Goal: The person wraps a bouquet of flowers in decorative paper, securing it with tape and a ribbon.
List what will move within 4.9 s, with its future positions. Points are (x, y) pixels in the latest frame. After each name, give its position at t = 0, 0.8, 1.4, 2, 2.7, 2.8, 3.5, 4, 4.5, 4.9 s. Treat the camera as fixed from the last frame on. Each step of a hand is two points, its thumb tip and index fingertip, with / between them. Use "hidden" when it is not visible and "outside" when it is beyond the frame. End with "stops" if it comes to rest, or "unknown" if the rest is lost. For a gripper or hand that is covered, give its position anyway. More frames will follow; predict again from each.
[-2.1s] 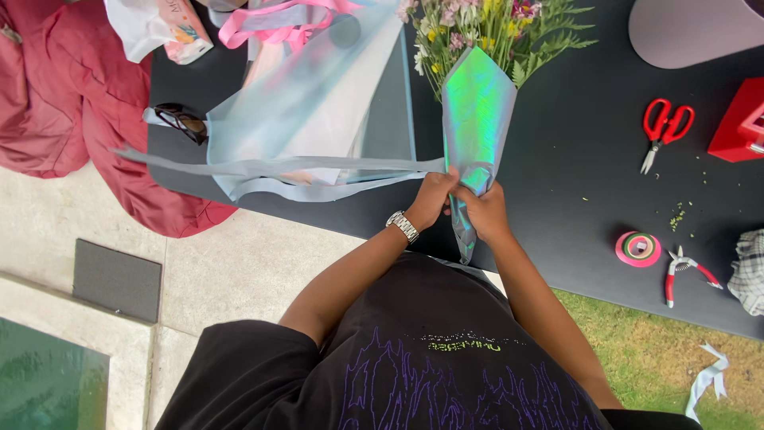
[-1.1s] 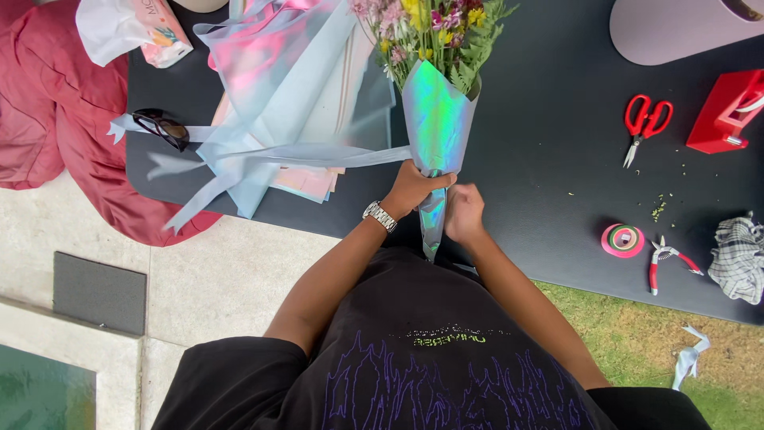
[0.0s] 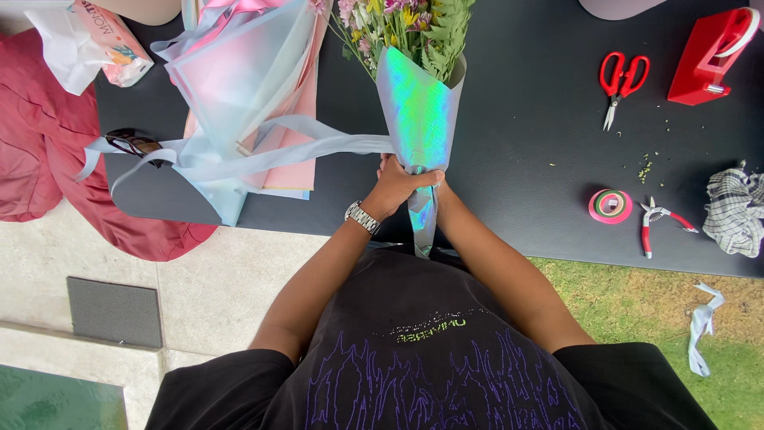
flower bouquet in iridescent wrap: (419, 113) (423, 117) (443, 123) (456, 124) (461, 122) (462, 122) (459, 114) (455, 128) (452, 120) (454, 129)
long pale blue ribbon: (370, 145) (461, 158) (445, 178) (382, 184) (384, 161) (384, 163) (417, 176) (417, 163) (445, 150) (452, 151)
left hand: (443, 176)/(427, 153) (445, 166)/(429, 161) (441, 178)/(425, 178) (421, 183)/(409, 185) (434, 173)/(429, 178) (437, 174)/(433, 180) (440, 184)/(428, 171) (439, 185)/(423, 157) (440, 181)/(417, 138) (444, 180)/(416, 135)
right hand: (456, 138)/(445, 135) (563, 155)/(557, 142) (611, 117)/(577, 114) (405, 172)/(399, 165) (395, 152)/(392, 146) (397, 151)/(380, 139) (440, 134)/(428, 126) (365, 193)/(362, 183) (500, 129)/(495, 125) (663, 135)/(619, 135)

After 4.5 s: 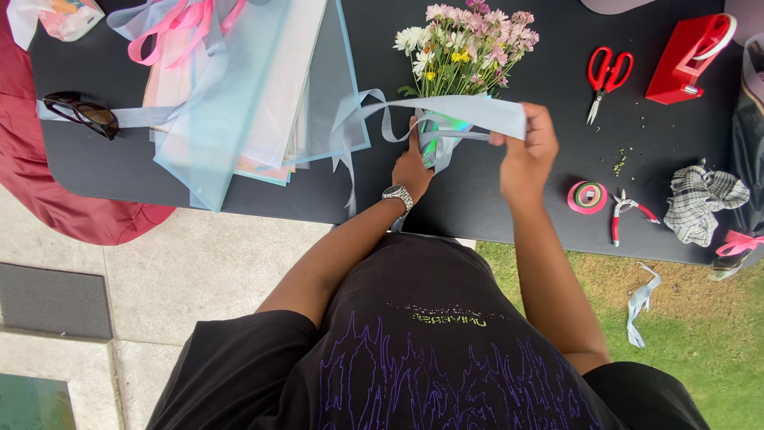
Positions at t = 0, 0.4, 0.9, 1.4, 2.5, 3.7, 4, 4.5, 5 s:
flower bouquet in iridescent wrap: (448, 105) (449, 114) (450, 116) (448, 115) (448, 116) (445, 116) (444, 110) (437, 114) (437, 118)
long pale blue ribbon: (444, 135) (449, 137) (444, 146) (442, 145) (441, 148) (438, 171) (444, 166) (423, 167) (415, 176)
left hand: (432, 167)/(411, 121) (436, 166)/(411, 118) (430, 163)/(413, 118) (436, 168)/(414, 130) (438, 168)/(414, 124) (438, 158)/(420, 132) (442, 155)/(422, 132) (427, 162)/(402, 132) (408, 153)/(414, 158)
right hand: (510, 117)/(505, 112) (658, 132)/(614, 129) (468, 177)/(464, 178) (465, 163)/(473, 161) (450, 162)/(458, 142) (490, 236)/(473, 226) (543, 260)/(543, 258) (429, 188)/(442, 159) (434, 193)/(436, 176)

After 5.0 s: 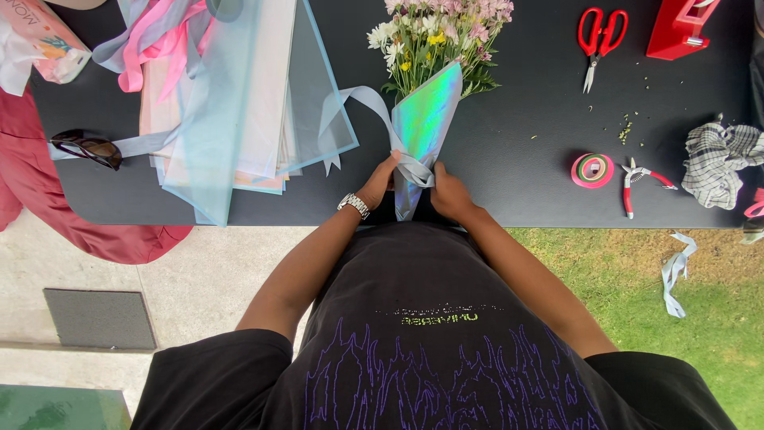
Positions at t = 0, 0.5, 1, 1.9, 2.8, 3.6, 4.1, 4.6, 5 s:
flower bouquet in iridescent wrap: (426, 110) (426, 115) (426, 115) (436, 114) (439, 108) (434, 94) (442, 88) stops
long pale blue ribbon: (413, 171) (412, 178) (410, 180) (422, 173) (431, 171) (429, 157) (438, 150) stops
left hand: (400, 149)/(409, 154) (379, 133)/(410, 158) (381, 156)/(396, 162) (325, 146)/(348, 144) (411, 165)/(387, 138) (396, 147)/(400, 159) (397, 135)/(403, 149) (419, 156)/(422, 153) (431, 174)/(432, 158)
right hand: (434, 186)/(435, 168) (440, 196)/(433, 171) (440, 195)/(433, 168) (466, 168)/(462, 182) (453, 173)/(451, 174) (479, 153)/(468, 157) (477, 149)/(471, 149) (453, 144)/(446, 145) (450, 142)/(442, 144)

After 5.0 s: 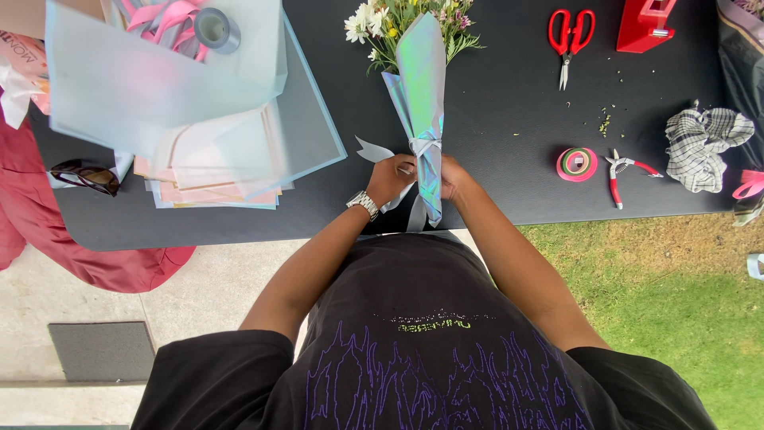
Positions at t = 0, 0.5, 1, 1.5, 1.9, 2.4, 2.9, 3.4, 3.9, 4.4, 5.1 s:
flower bouquet in iridescent wrap: (420, 86) (415, 87) (417, 96) (417, 89) (418, 97) (409, 86) (407, 97) (398, 96) (398, 96) (398, 96) (400, 90)
long pale blue ribbon: (424, 146) (418, 146) (425, 152) (420, 147) (418, 153) (411, 141) (397, 147) (382, 153) (384, 156) (384, 152) (391, 144)
left hand: (417, 173)/(418, 158) (419, 176)/(417, 188) (379, 156)/(382, 166) (335, 143)/(334, 160) (282, 138)/(279, 159) (416, 88)/(439, 84) (297, 97)/(298, 113) (292, 128)/(276, 107) (373, 141)/(366, 143) (360, 155)/(370, 133) (366, 129)/(365, 138)
right hand: (434, 140)/(425, 143) (418, 141)/(407, 147) (444, 139)/(446, 143) (536, 119)/(543, 108) (580, 111)/(576, 95) (386, 138)/(370, 118) (506, 112)/(468, 115) (491, 147)/(495, 156) (395, 168)/(400, 161) (397, 167)/(400, 151) (418, 136)/(419, 147)

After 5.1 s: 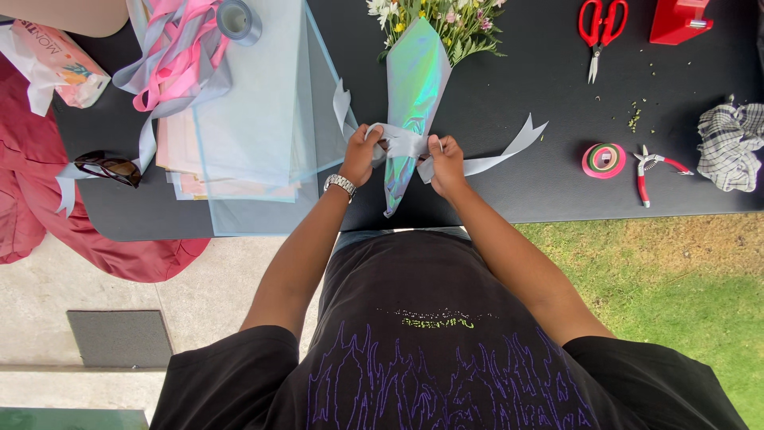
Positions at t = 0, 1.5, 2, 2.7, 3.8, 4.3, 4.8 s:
long pale blue ribbon: (405, 142) (411, 148) (421, 156) (412, 149) (419, 148) (416, 159) (414, 156)
left hand: (380, 127)/(378, 137) (406, 152)/(402, 152) (371, 147)/(374, 141) (422, 146)/(415, 156) (412, 149)/(401, 155) (384, 150)/(379, 153) (376, 145)/(379, 154)
right hand: (432, 135)/(433, 146) (417, 152)/(416, 146) (454, 164)/(456, 175) (439, 145)/(406, 112) (413, 160)/(421, 129) (465, 164)/(493, 182) (468, 165)/(469, 174)

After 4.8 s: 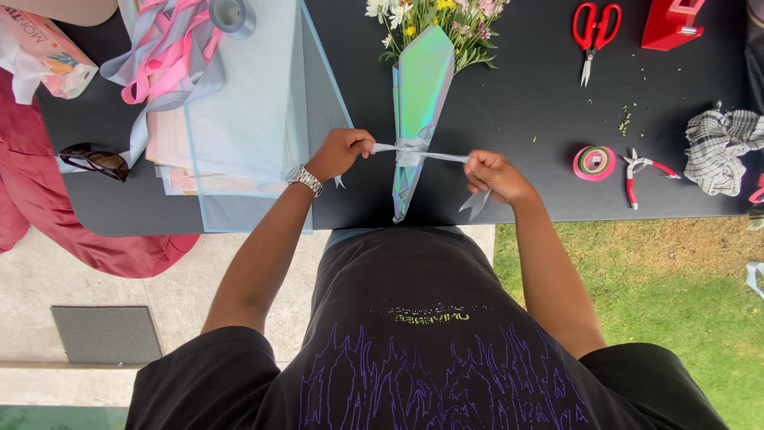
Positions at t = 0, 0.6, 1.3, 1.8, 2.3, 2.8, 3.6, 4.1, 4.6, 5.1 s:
left hand: (373, 140)/(375, 150) (400, 118)/(406, 129) (407, 147)/(422, 129) (412, 153)/(417, 134) (418, 152)/(427, 142) (414, 147)/(420, 151) (389, 153)/(388, 157) (402, 172)/(396, 150) (391, 168)/(383, 168) (422, 160)/(414, 159)
right hand: (464, 162)/(465, 171) (436, 120)/(431, 135) (412, 141)/(423, 136) (405, 143)/(427, 159) (417, 153)/(432, 157) (424, 146)/(427, 147) (437, 155)/(441, 158) (420, 163)/(425, 150) (406, 164)/(405, 157) (431, 152)/(432, 153)

